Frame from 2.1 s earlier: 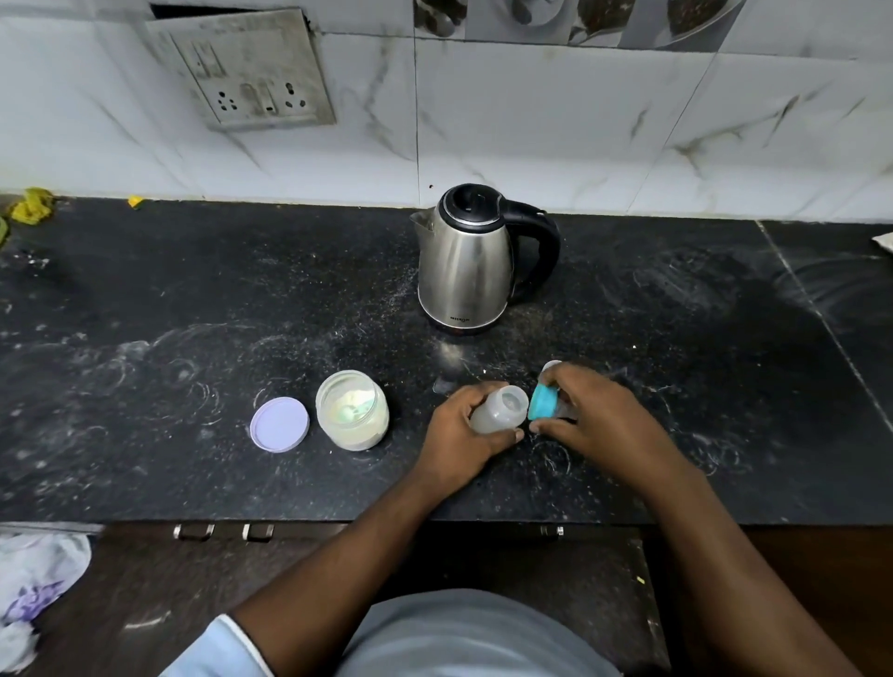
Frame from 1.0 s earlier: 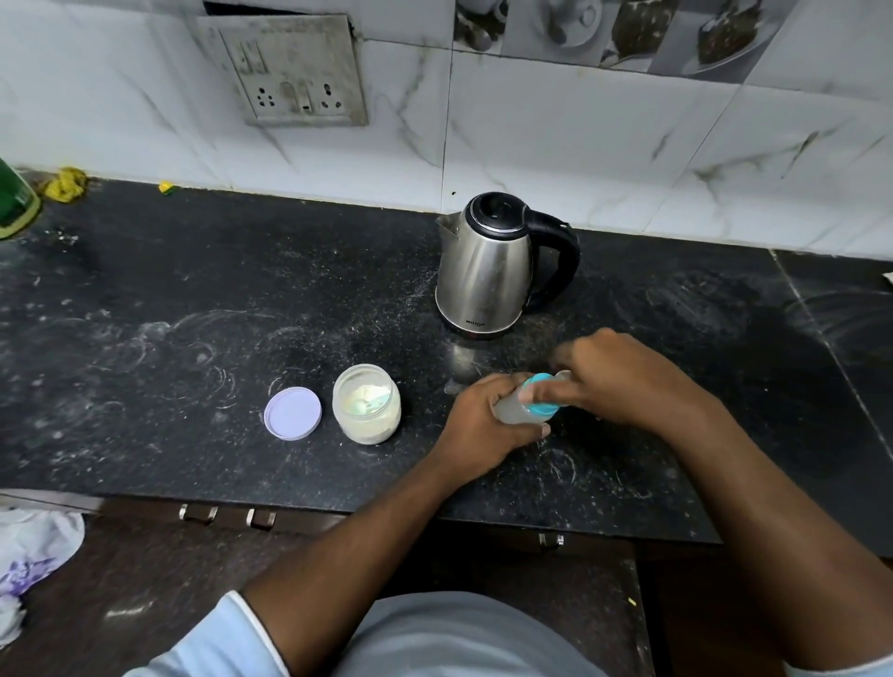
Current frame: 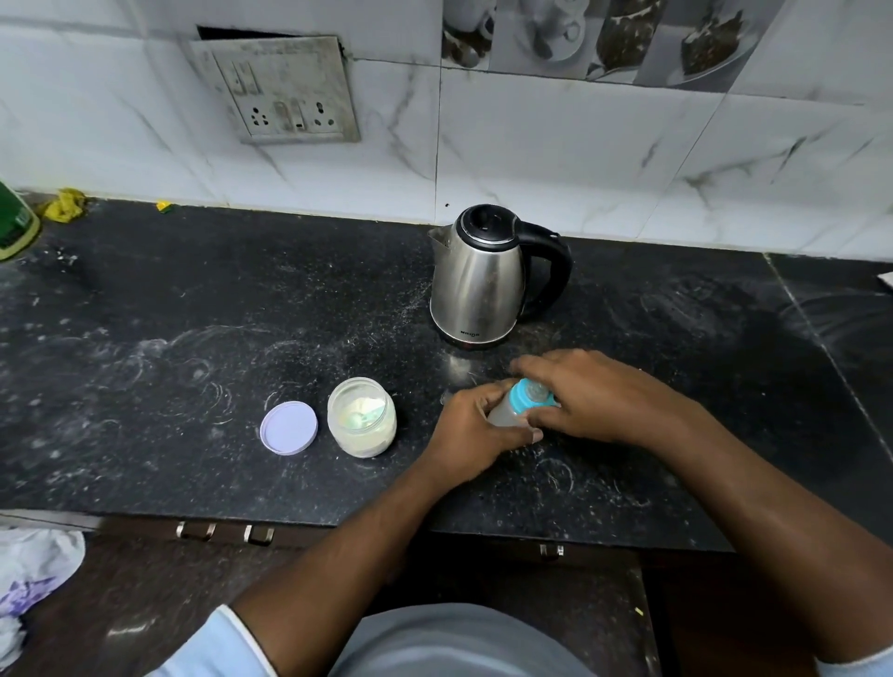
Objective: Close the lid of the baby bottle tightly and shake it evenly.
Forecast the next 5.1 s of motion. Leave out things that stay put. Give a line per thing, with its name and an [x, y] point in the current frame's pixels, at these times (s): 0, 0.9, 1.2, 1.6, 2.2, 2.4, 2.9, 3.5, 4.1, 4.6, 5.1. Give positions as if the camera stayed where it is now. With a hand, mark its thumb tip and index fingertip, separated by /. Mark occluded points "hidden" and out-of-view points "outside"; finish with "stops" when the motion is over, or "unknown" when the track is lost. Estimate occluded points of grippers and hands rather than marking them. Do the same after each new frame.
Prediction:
translucent baby bottle: [507, 413] [503, 414] [504, 413] [500, 408] [501, 405] [503, 406] [504, 404] [494, 407] [500, 431] stops
blue screw ring with teat: [530, 396] [526, 398] [518, 396] [514, 389] [519, 389] [524, 394] [522, 392] [504, 384] [512, 394] [531, 382] [533, 378]
clear baby bottle cap: [561, 391] [561, 391] [561, 391] [565, 380] [555, 370] [547, 380] [534, 382] [514, 365] [523, 370] [543, 364] [546, 362]
left hand: [537, 432]/[529, 395] [538, 430]/[524, 386] [533, 430]/[520, 378] [528, 425]/[514, 375] [531, 421]/[518, 375] [532, 423]/[520, 378] [534, 422]/[522, 381] [521, 420]/[511, 370] [520, 444]/[492, 359] [495, 445]/[483, 398] [450, 415]/[462, 405]
right hand: [524, 417]/[517, 380] [515, 409]/[512, 351] [572, 408]/[575, 367] [548, 399]/[569, 365] [562, 386]/[527, 340] [555, 397]/[519, 352] [547, 400]/[509, 368] [512, 393]/[493, 328] [515, 434]/[531, 354] [516, 408]/[558, 330] [507, 417]/[552, 337]

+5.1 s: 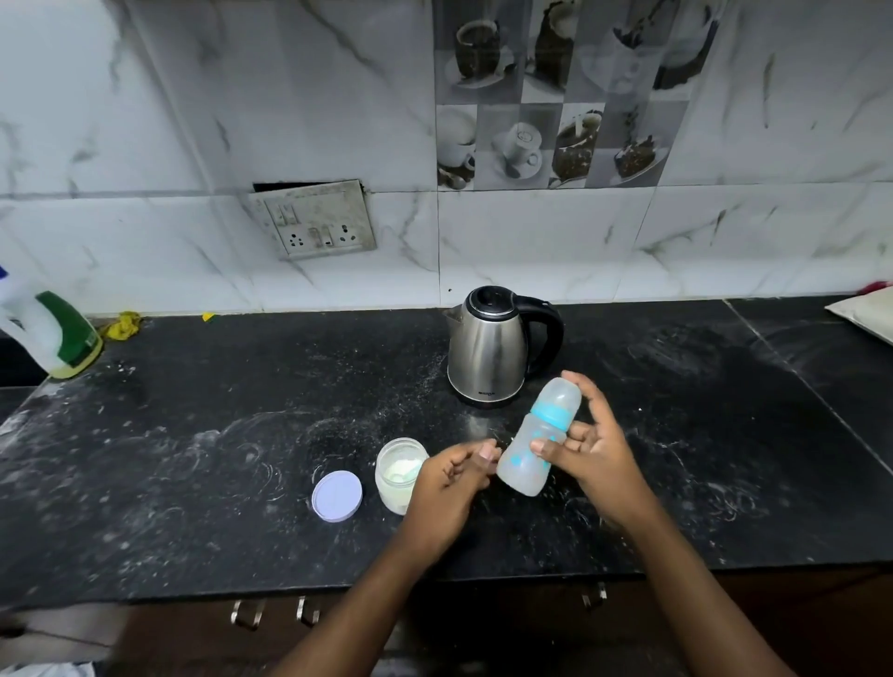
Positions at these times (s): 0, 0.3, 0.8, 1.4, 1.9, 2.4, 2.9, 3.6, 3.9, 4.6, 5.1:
translucent baby bottle: [532, 455] [536, 451] [563, 428] [564, 422] [554, 434] [539, 463] [543, 471] [539, 478] [555, 449] stops
blue screw ring with teat: [551, 413] [562, 409] [591, 387] [597, 391] [582, 393] [559, 421] [561, 426] [560, 434] [587, 414] [578, 418] [585, 423]
clear baby bottle cap: [560, 396] [572, 395] [601, 375] [610, 382] [591, 381] [566, 406] [568, 410] [568, 418] [599, 402] [591, 404] [599, 412]
left hand: [489, 453]/[496, 446] [469, 429]/[469, 414] [532, 538]/[509, 483] [532, 545]/[497, 488] stops
right hand: [535, 448]/[561, 379] [557, 423]/[586, 374] [576, 413]/[599, 363] [575, 409]/[606, 368] [573, 415]/[599, 363] [559, 432]/[581, 383] [556, 447]/[579, 384] [556, 451]/[580, 394] [563, 441]/[597, 390] [553, 449]/[587, 391] [555, 450]/[588, 400]

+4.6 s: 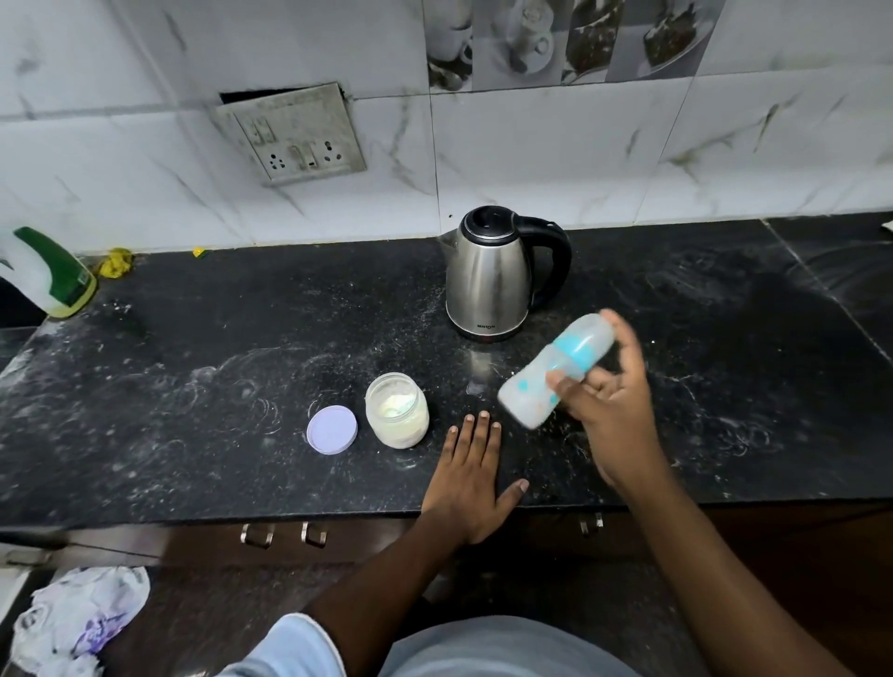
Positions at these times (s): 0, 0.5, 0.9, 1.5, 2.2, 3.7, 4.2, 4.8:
translucent baby bottle: [539, 387] [544, 385] [529, 412] [532, 414] [560, 389] [546, 414] [534, 425] [548, 398]
blue screw ring with teat: [576, 349] [584, 354] [558, 370] [560, 371] [598, 355] [568, 369] [556, 378] [587, 365]
clear baby bottle cap: [592, 334] [600, 342] [571, 354] [571, 355] [614, 342] [576, 354] [565, 361] [602, 352]
right hand: [546, 382]/[589, 319] [549, 383]/[589, 329] [537, 398]/[572, 338] [544, 396]/[577, 335] [581, 377]/[575, 348] [561, 371]/[590, 329] [542, 383]/[569, 339] [560, 379]/[591, 339]

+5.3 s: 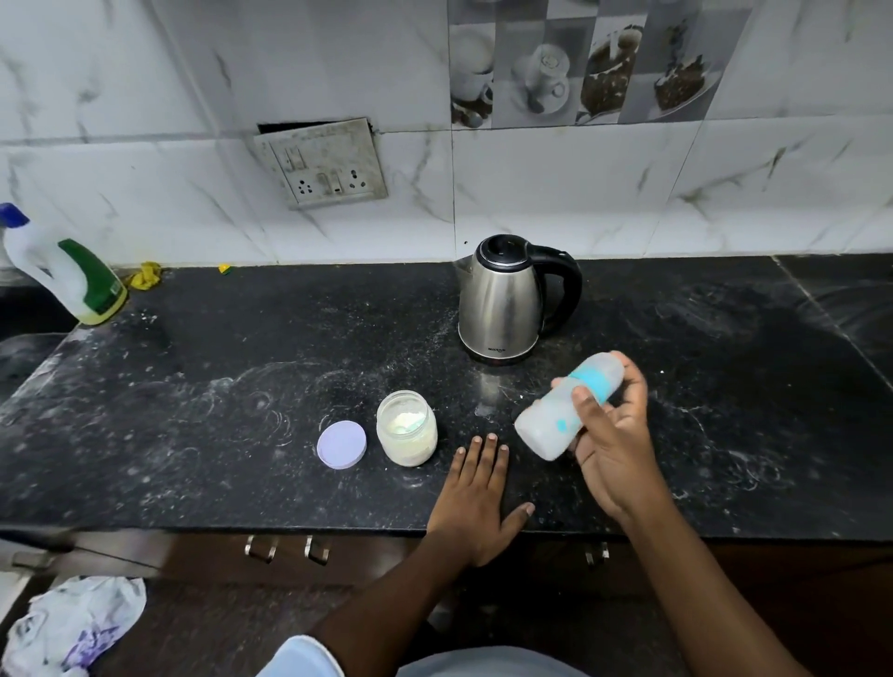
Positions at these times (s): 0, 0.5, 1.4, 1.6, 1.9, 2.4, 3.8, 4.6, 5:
translucent baby bottle: [557, 420] [558, 421] [566, 411] [545, 438] [560, 428] [548, 448] [554, 412] [551, 424] [544, 457]
blue screw ring with teat: [590, 382] [593, 385] [607, 378] [575, 393] [593, 384] [569, 399] [586, 367] [582, 378] [554, 401]
clear baby bottle cap: [603, 370] [607, 371] [623, 367] [586, 376] [606, 369] [577, 378] [601, 351] [593, 362] [558, 380]
right hand: [566, 402]/[591, 357] [574, 396]/[603, 358] [582, 387]/[611, 356] [553, 399]/[585, 361] [573, 402]/[602, 354] [550, 414]/[577, 360] [561, 382]/[592, 338] [561, 397]/[586, 352] [539, 418]/[559, 364]

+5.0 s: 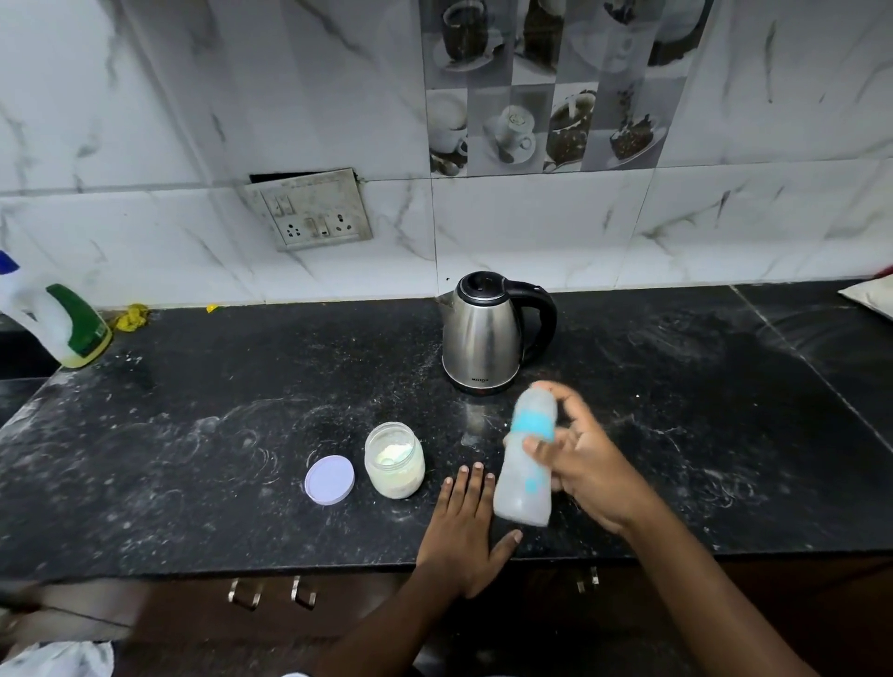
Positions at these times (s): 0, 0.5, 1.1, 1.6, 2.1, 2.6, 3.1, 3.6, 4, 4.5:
translucent baby bottle: [526, 479] [526, 461] [520, 480] [517, 475] [528, 447] [531, 442] [528, 448] [519, 482] [531, 437] [532, 445]
blue screw ring with teat: [533, 424] [546, 410] [528, 430] [527, 424] [551, 402] [558, 403] [554, 405] [527, 430] [562, 396] [558, 400]
clear baby bottle cap: [536, 405] [554, 392] [532, 408] [531, 403] [562, 385] [569, 388] [563, 391] [529, 410] [573, 381] [568, 383]
right hand: [519, 442]/[537, 389] [527, 427]/[551, 382] [513, 446]/[534, 392] [512, 444]/[531, 386] [529, 425]/[558, 373] [541, 420]/[559, 380] [535, 421]/[554, 382] [512, 455]/[526, 392] [541, 414]/[562, 373] [536, 416]/[561, 374]

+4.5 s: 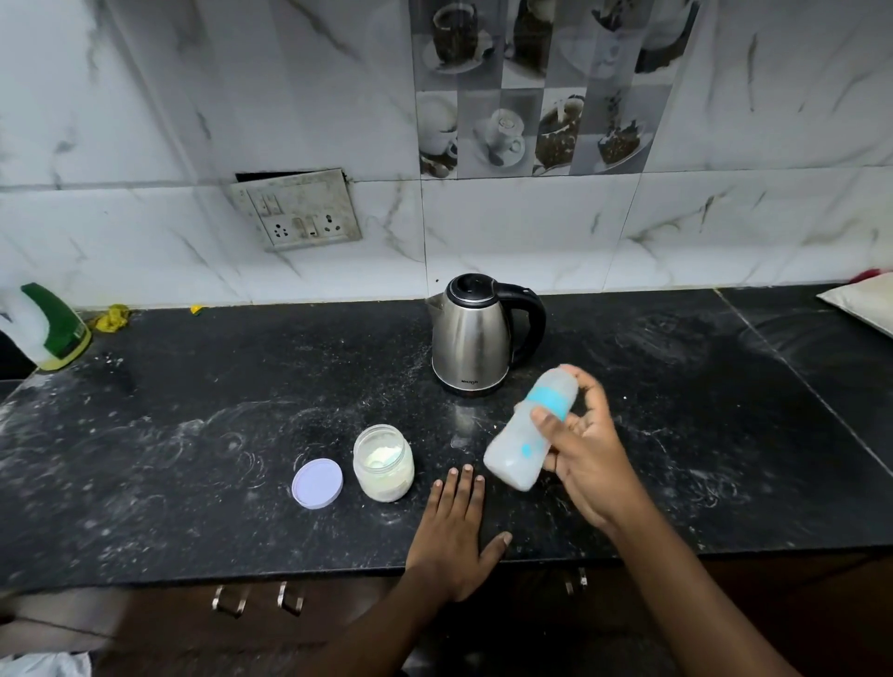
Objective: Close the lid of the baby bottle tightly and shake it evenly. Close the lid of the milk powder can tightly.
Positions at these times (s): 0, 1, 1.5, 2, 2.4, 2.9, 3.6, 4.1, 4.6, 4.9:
translucent baby bottle: [522, 447] [510, 485] [502, 482] [516, 457] [516, 448] stops
blue screw ring with teat: [548, 402] [518, 430] [512, 428] [526, 430] [521, 424] [520, 433] [513, 431] stops
clear baby bottle cap: [558, 385] [521, 407] [518, 407] [533, 415] [526, 412] [525, 421] [512, 419] stops
lavender jar lid: [317, 483] [317, 483] [317, 483] [317, 483] [317, 483] [317, 483] [317, 483] [314, 478] [317, 418] [351, 393]
left hand: [509, 531]/[476, 474] [508, 535]/[480, 474] [503, 541]/[473, 496] [510, 533]/[476, 476] [509, 532]/[475, 475] [508, 531]/[476, 473] [454, 492]/[428, 437] [338, 479]/[307, 447] [339, 420]/[319, 399] [353, 390]/[367, 375]
right hand: [526, 418]/[551, 376] [505, 452]/[522, 389] [497, 450]/[518, 390] [503, 454]/[533, 391] [501, 444]/[524, 396] [500, 452]/[524, 407] [483, 431]/[494, 402] [392, 432]/[388, 412] [370, 433]/[368, 378] [344, 427]/[344, 360]

